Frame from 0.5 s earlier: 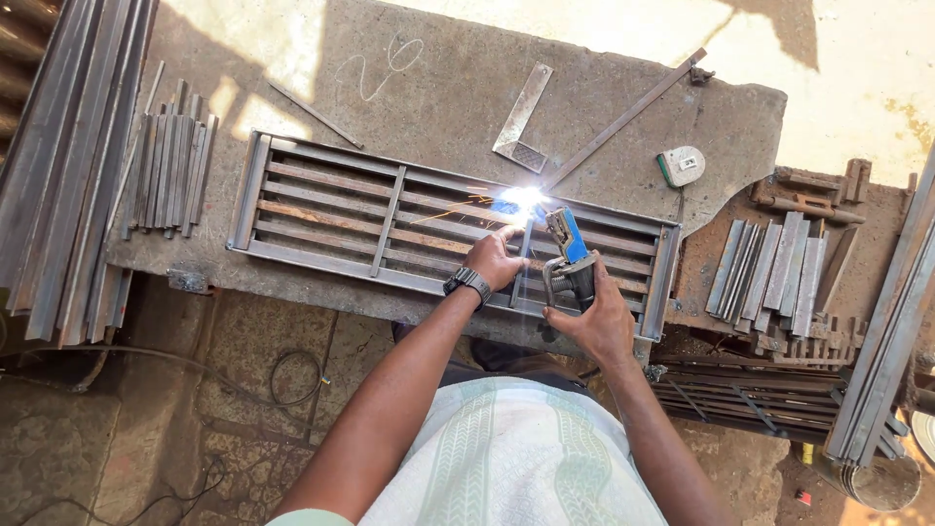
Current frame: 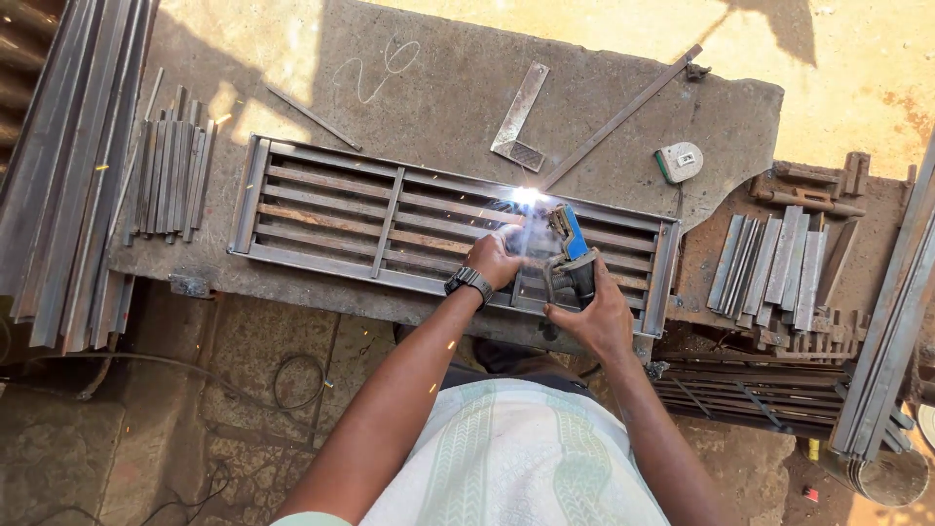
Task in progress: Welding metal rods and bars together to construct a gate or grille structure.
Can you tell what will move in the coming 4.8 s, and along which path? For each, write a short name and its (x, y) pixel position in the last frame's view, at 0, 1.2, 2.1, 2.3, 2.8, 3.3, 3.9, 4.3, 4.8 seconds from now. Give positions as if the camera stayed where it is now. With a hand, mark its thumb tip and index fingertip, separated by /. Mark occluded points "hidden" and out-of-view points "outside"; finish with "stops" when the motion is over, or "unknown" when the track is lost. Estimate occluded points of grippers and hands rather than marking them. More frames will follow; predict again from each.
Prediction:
blue and black welding electrode holder: (571, 254) (567, 255) (567, 257) (568, 258) (567, 257) (569, 258) (613, 321) (588, 325) (584, 324)
right hand: (549, 311)/(600, 251) (547, 309)/(599, 249) (547, 311)/(598, 250) (546, 311)/(598, 249) (547, 311)/(598, 250) (547, 309)/(597, 248) (616, 377)/(638, 313) (597, 381)/(615, 318) (595, 380)/(608, 309)

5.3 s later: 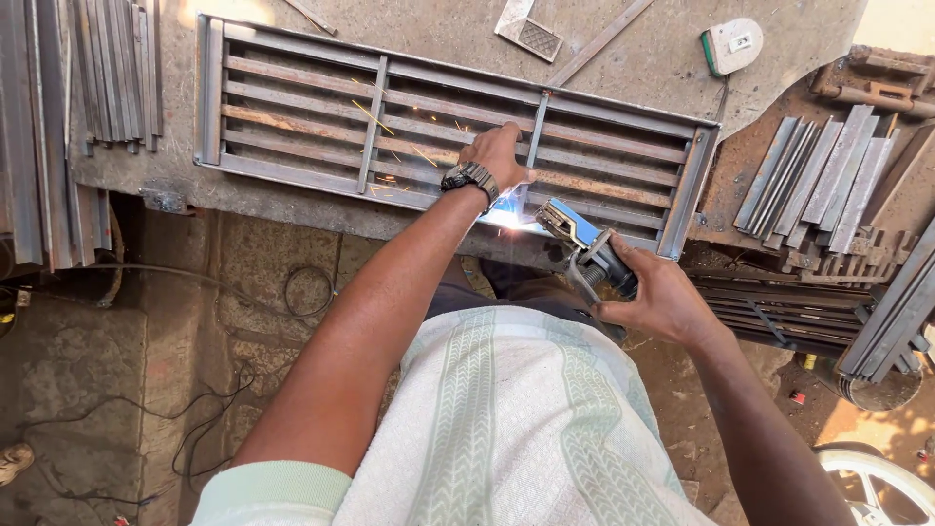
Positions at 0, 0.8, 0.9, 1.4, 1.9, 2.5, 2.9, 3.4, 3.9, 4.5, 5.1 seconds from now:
blue and black welding electrode holder: (589, 250) (597, 247) (598, 246) (591, 242) (597, 232) (481, 273) (448, 287) (417, 224) (380, 128) (374, 119) (375, 120)
left hand: (530, 178)/(512, 138) (521, 168)/(514, 138) (531, 170)/(515, 137) (526, 173)/(512, 137) (476, 142)/(455, 113) (366, 134)/(354, 117) (363, 135)/(354, 125) (365, 133)/(352, 119) (362, 132)/(351, 120) (364, 131)/(354, 124) (368, 132)/(358, 124)
right hand: (600, 313)/(620, 237) (610, 305)/(625, 233) (610, 303)/(625, 234) (608, 297)/(611, 240) (602, 285)/(622, 226) (454, 318)/(500, 268) (414, 327)/(461, 287) (381, 268)/(431, 224) (343, 178)/(410, 133) (339, 170)/(408, 121) (339, 170)/(408, 121)

